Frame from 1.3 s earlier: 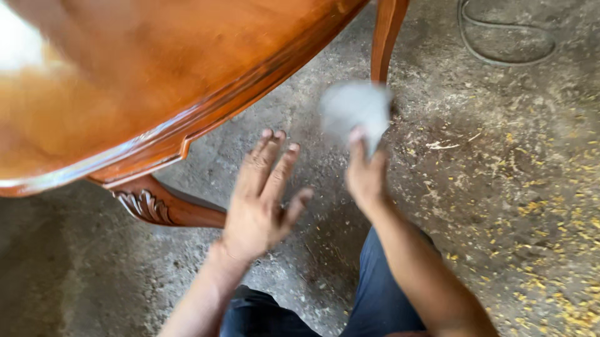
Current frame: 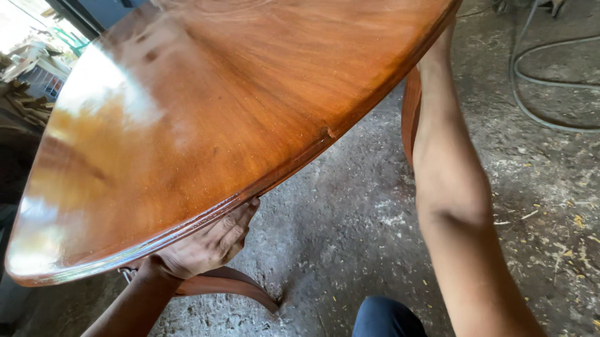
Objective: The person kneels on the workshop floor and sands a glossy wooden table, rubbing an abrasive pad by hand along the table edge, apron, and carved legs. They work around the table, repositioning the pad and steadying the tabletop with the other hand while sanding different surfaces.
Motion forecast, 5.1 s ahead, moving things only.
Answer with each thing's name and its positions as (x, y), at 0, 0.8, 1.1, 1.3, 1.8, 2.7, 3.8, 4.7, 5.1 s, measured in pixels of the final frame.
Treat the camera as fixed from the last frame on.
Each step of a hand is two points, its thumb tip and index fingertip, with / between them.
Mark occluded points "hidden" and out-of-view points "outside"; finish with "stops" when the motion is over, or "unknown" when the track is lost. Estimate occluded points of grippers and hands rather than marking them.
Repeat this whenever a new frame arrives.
gray sandpaper sheet: hidden hidden hidden (303, 188) (143, 290) (255, 323) (205, 234) (174, 261) (140, 316)
left hand: (236, 230)/(249, 202) (238, 229)/(249, 201) (238, 220)/(246, 198) (250, 227)/(270, 193) outside/(309, 308) (248, 318)/(270, 292) (279, 323)/(273, 301) (300, 324)/(298, 308) (298, 321)/(294, 304)
right hand: outside outside (287, 171)/(297, 146) (307, 196)/(296, 178) (162, 303)/(129, 319) outside/(238, 312) (199, 255)/(206, 224) (181, 279)/(183, 246) (161, 302)/(134, 290)

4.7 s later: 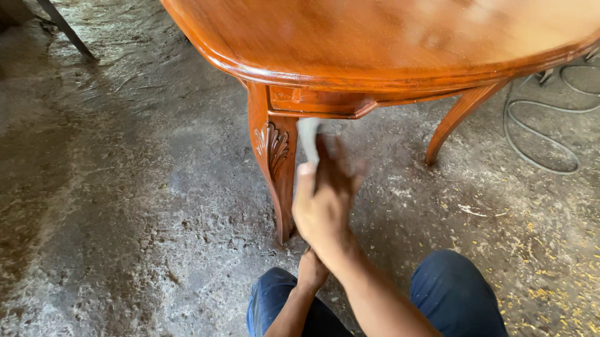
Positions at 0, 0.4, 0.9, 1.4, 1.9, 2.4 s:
gray sandpaper sheet: (308, 139) (246, 184) (468, 110) (451, 124) (463, 83) (520, 90)
left hand: (333, 249)/(330, 237) (331, 247)/(325, 233) (334, 245)/(334, 229) (431, 138)/(456, 111) (436, 48)/(483, 65) (455, 52)/(486, 62)
right hand: (312, 158)/(322, 128) (269, 178)/(251, 156) (496, 109)/(480, 82) (462, 130)/(462, 107) (469, 93)/(471, 76) (519, 99)/(517, 92)

